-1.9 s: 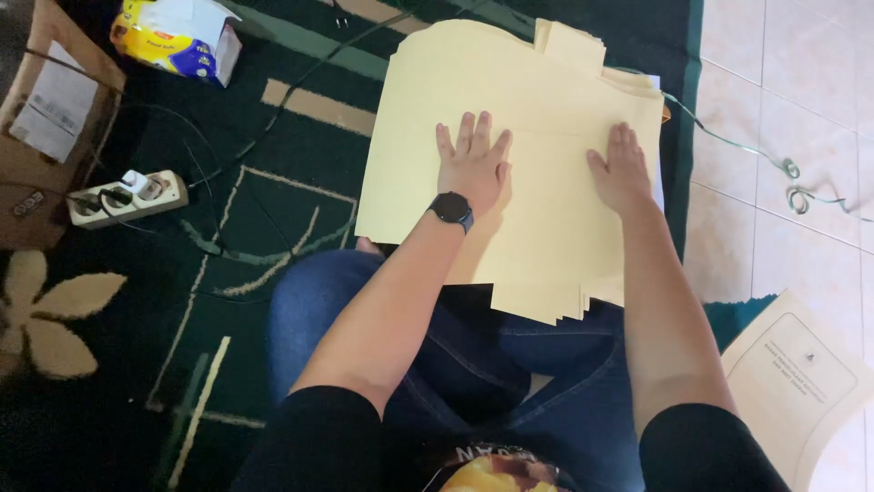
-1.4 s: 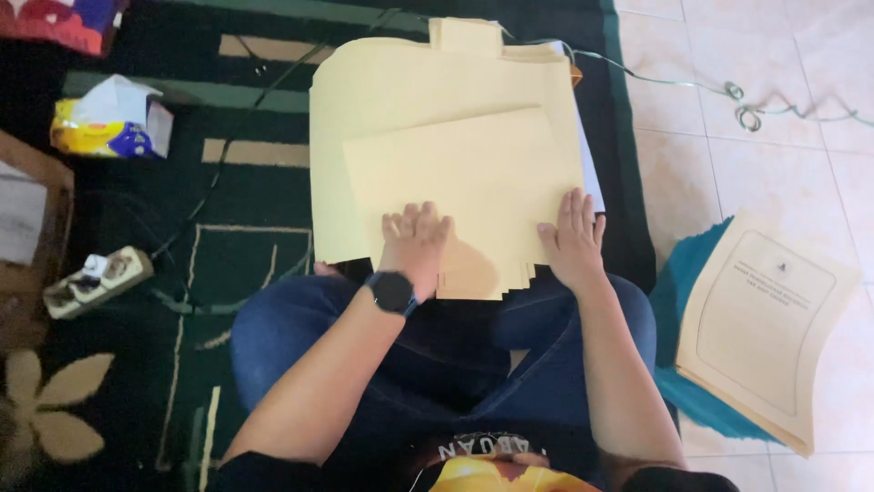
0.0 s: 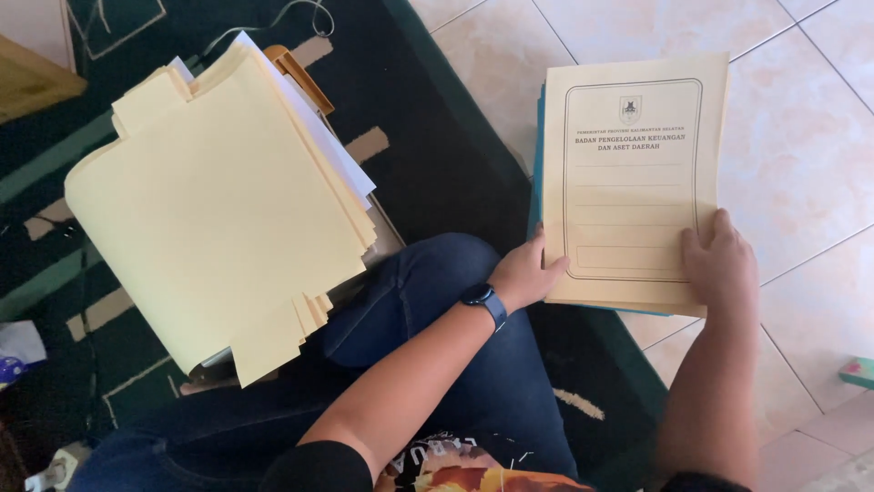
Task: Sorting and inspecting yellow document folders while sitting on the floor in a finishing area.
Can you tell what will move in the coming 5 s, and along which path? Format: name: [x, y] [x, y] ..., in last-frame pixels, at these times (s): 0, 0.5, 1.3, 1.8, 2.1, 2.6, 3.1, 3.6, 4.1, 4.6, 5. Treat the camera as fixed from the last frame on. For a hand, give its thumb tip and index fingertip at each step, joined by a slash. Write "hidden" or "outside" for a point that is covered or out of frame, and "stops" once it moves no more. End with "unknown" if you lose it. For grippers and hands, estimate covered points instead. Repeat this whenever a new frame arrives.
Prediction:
yellow document folder: [632, 184] [591, 173] stops
yellow document folder: [218, 212] [218, 212] [206, 234] [195, 233] [205, 229] [206, 221] [192, 234] [189, 233] [186, 247] [211, 236] [200, 238]
left hand: [562, 261]/[539, 227] [540, 273]/[530, 227] [261, 349]/[224, 284] [247, 325]/[249, 306] [230, 305]/[204, 271] [254, 307]/[243, 282] [225, 311]/[215, 273] [257, 341]/[238, 294] [268, 338]/[234, 287] [266, 337]/[259, 297] [264, 326]/[255, 286]
right hand: [693, 235]/[711, 229] [672, 239]/[718, 211] [265, 344]/[235, 306] [258, 347]/[244, 305] [257, 319]/[231, 302] [249, 293]/[241, 280] [208, 322]/[209, 316] [277, 279]/[264, 259] [255, 307]/[261, 273] [225, 179]/[213, 143] [234, 213]/[236, 174]

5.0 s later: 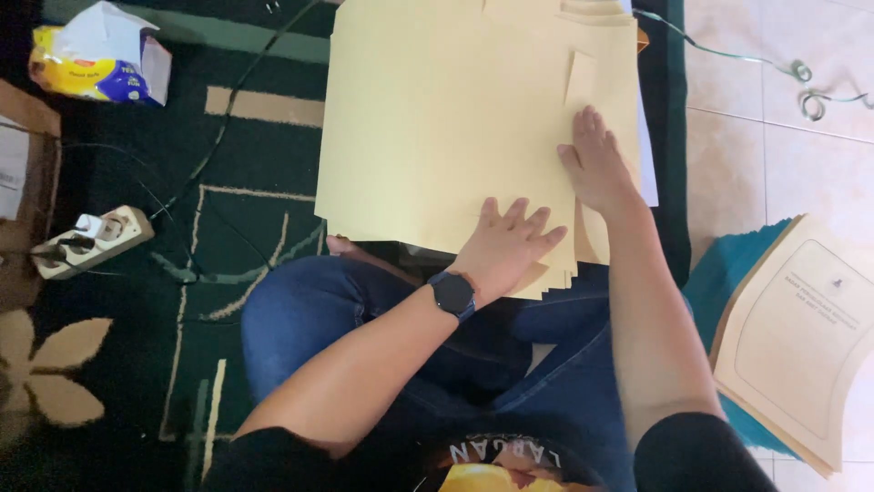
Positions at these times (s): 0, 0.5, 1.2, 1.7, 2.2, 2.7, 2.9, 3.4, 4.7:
yellow document folder: [457, 126] [614, 219] [514, 176] [487, 167] [481, 166] [490, 166] [509, 171] [804, 167] [835, 395]
left hand: [535, 261]/[563, 226] [517, 296]/[553, 308] [392, 126]/[366, 102] [442, 146]/[427, 111] [505, 230]/[487, 180] [518, 249]/[493, 195] [521, 257]/[495, 195] [593, 264]/[584, 258] [739, 389]/[722, 344]
right hand: [564, 146]/[582, 116] [710, 199]/[720, 167] [612, 189]/[622, 165] [482, 133]/[490, 90] [573, 177]/[594, 138] [609, 190]/[646, 168] [638, 195]/[638, 183] [776, 266]/[836, 224] [833, 450]/[833, 448]

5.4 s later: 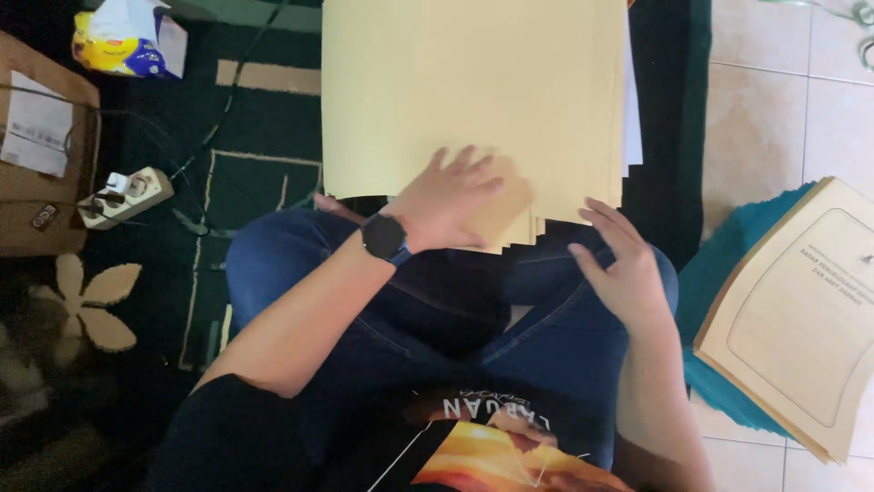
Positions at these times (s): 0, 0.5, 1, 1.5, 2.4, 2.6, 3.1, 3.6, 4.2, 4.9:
yellow document folder: [471, 98] [429, 91] [431, 75] [439, 77] [413, 76] [401, 69] [415, 73] [407, 75] [524, 118] [481, 127]
left hand: [479, 241]/[504, 181] [474, 206]/[479, 184] [472, 167]/[456, 180] [473, 174]/[501, 138] [499, 208]/[520, 163] [502, 214]/[518, 170] [497, 212]/[515, 187] [487, 185]/[517, 159] [402, 186]/[417, 193] [366, 100]/[345, 85]
right hand: [577, 249]/[580, 213] [496, 225]/[504, 179] [532, 163]/[522, 147] [533, 165]/[526, 161] [520, 172]/[537, 149] [518, 169]/[526, 147] [544, 73]/[557, 36] [543, 94]/[553, 77] [662, 135]/[714, 90] [602, 116]/[613, 93]

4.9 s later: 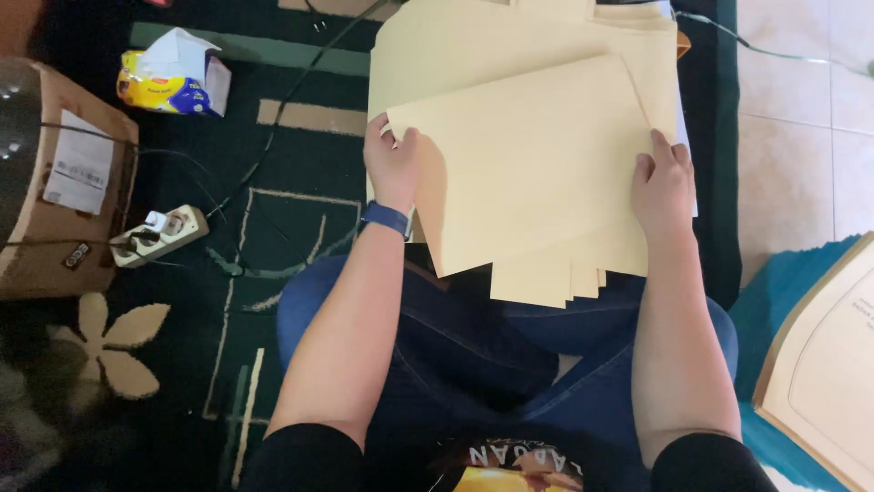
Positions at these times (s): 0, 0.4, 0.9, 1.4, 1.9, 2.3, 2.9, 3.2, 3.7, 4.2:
yellow document folder: [526, 161] [520, 164] [513, 165] [514, 158] [841, 220] outside outside outside [828, 377] [828, 377]
yellow document folder: [464, 44] [464, 44] [464, 44] [464, 44] [464, 44] [464, 44] [464, 44] [464, 44] [530, 175] [485, 151]
left hand: [410, 129]/[390, 113] [472, 164]/[471, 131] [463, 164]/[450, 126] [455, 247]/[468, 206] [664, 264]/[673, 240] [819, 399]/[831, 367] [769, 398]/[757, 360] [764, 395]/[746, 355] [512, 310]/[531, 237] [506, 256]/[496, 253]
right hand: [645, 156]/[656, 134] [483, 181]/[472, 143] [598, 137]/[622, 98] [615, 198]/[645, 172] [806, 268]/[794, 229] outside outside outside [630, 315]/[634, 261] [543, 256]/[525, 236]

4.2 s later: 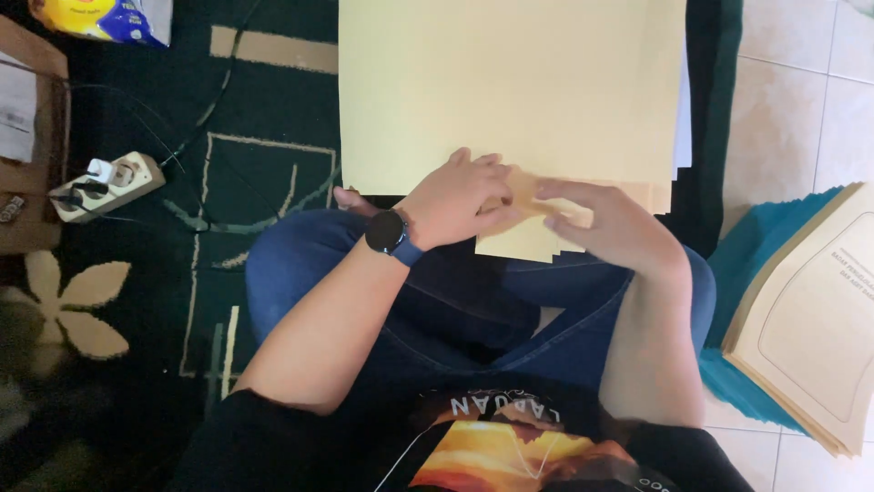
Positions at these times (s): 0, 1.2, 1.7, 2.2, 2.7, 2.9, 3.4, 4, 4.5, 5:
yellow document folder: [505, 89] [543, 94] [537, 86] [529, 90] [495, 90] [500, 90] [534, 81] [596, 127] [547, 109] [528, 111]
left hand: [515, 213]/[504, 209] [512, 190]/[547, 167] [514, 189]/[551, 153] [522, 222]/[573, 193] [542, 239]/[574, 217] [548, 245]/[573, 217] [579, 223]/[629, 188] [442, 120]/[454, 98] [427, 64]/[413, 34] [476, 112]/[469, 66]
right hand: [556, 214]/[537, 192] [567, 203]/[556, 191] [568, 201]/[576, 185] [678, 182]/[668, 145] [595, 140]/[615, 100] [630, 51]/[654, 12] [741, 133]/[737, 98] [754, 163]/[762, 124] [668, 131]/[684, 103] [572, 62]/[595, 17]

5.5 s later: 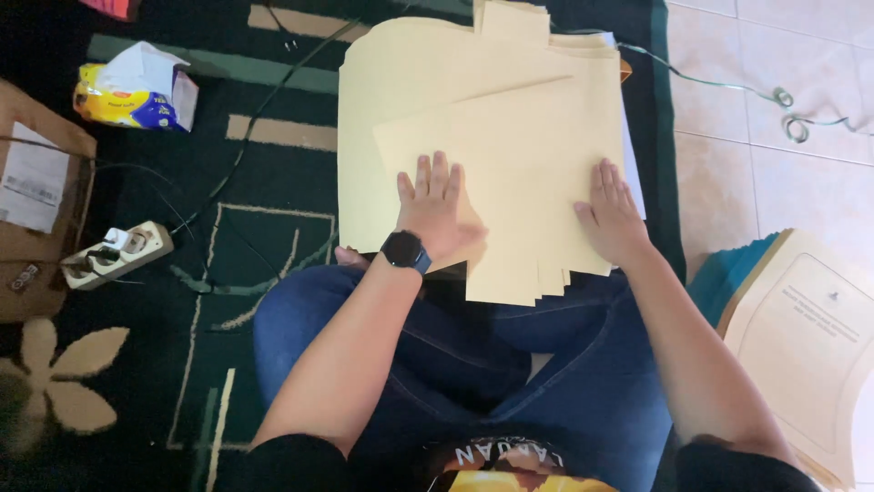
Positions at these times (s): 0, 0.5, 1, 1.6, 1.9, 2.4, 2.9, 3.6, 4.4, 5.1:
yellow document folder: [494, 171] [581, 183] outside [829, 379] [782, 350] stops
yellow document folder: [430, 61] [430, 61] [430, 61] [430, 61] [430, 61] [486, 154] [472, 149] [463, 144] [490, 153] [447, 164]
left hand: [479, 228]/[456, 168] [480, 271]/[518, 237] [799, 394]/[811, 360] [762, 413]/[743, 364] [737, 376]/[745, 355] [478, 293]/[496, 220] [478, 209]/[471, 204] [507, 245]/[500, 193] [493, 250]/[533, 213] [509, 264]/[540, 243]
right hand: [581, 203]/[597, 169] [672, 274]/[704, 242] outside [850, 469]/[847, 480] [824, 376]/[854, 363] [526, 297]/[523, 233] [496, 262]/[504, 223] [522, 241]/[515, 223] [640, 227]/[631, 204] [544, 221]/[539, 191]

